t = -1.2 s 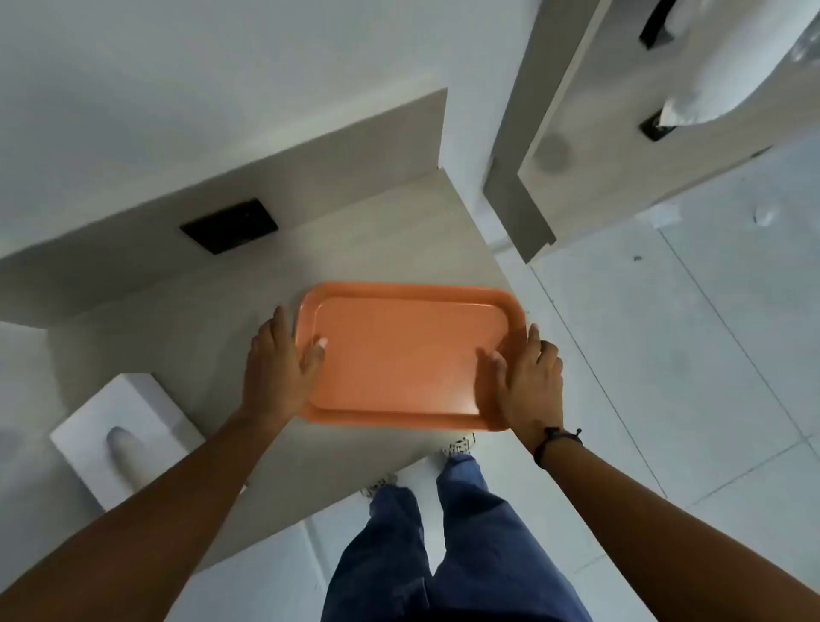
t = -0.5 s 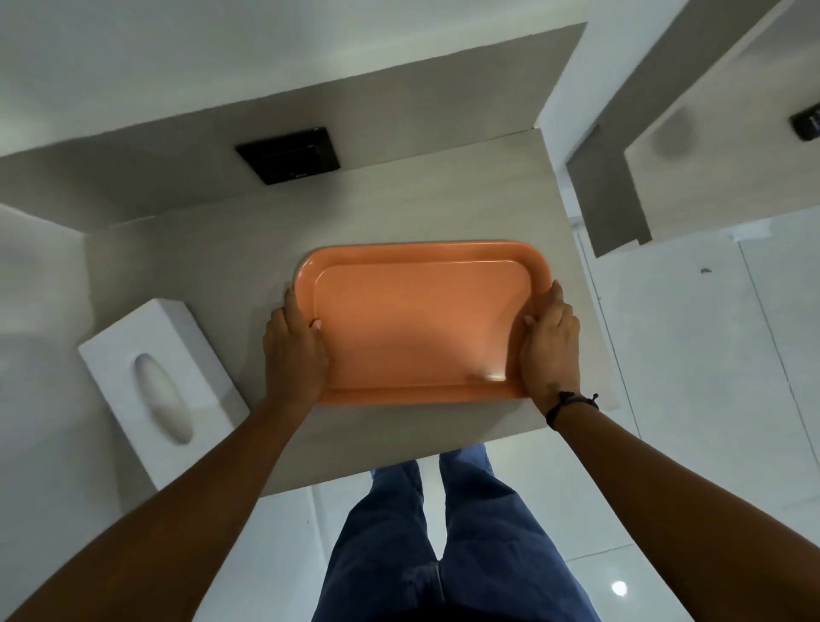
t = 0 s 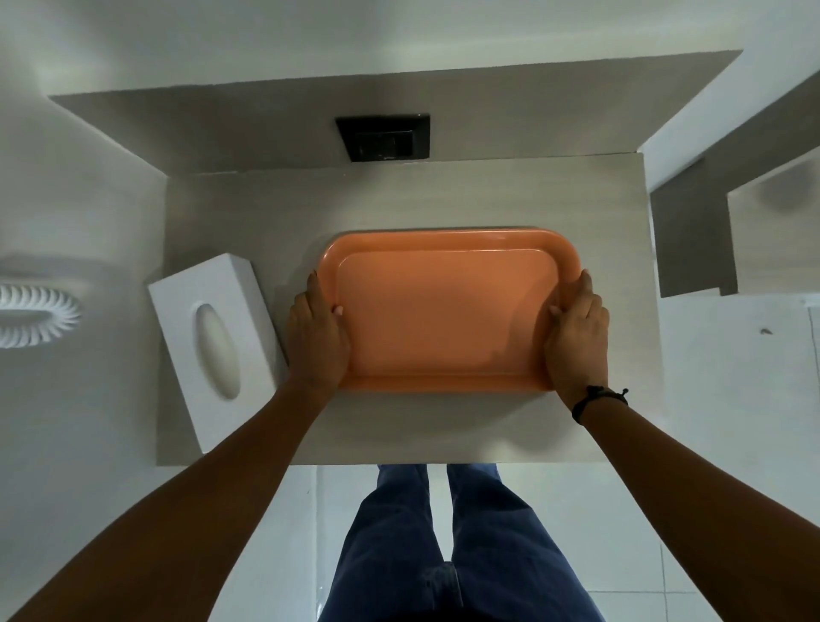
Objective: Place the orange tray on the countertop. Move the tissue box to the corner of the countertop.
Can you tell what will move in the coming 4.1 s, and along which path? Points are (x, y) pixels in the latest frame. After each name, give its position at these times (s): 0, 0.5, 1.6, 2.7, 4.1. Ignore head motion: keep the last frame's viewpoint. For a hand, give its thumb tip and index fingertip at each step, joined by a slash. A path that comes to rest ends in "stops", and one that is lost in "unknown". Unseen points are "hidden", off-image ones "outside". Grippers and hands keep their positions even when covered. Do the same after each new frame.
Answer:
orange tray: (448, 310) (450, 310) (439, 235) (429, 241) (429, 241)
white tissue box: (217, 350) (217, 350) (217, 350) (196, 357) (170, 253)
left hand: (337, 308)/(310, 277) (404, 375)/(374, 330) (394, 300)/(369, 257) (264, 368)/(180, 370) (224, 300)/(145, 267)
right hand: (562, 310)/(589, 279) (479, 375)/(515, 324) (469, 297)/(505, 250) (336, 414)/(323, 357) (281, 374)/(282, 325)

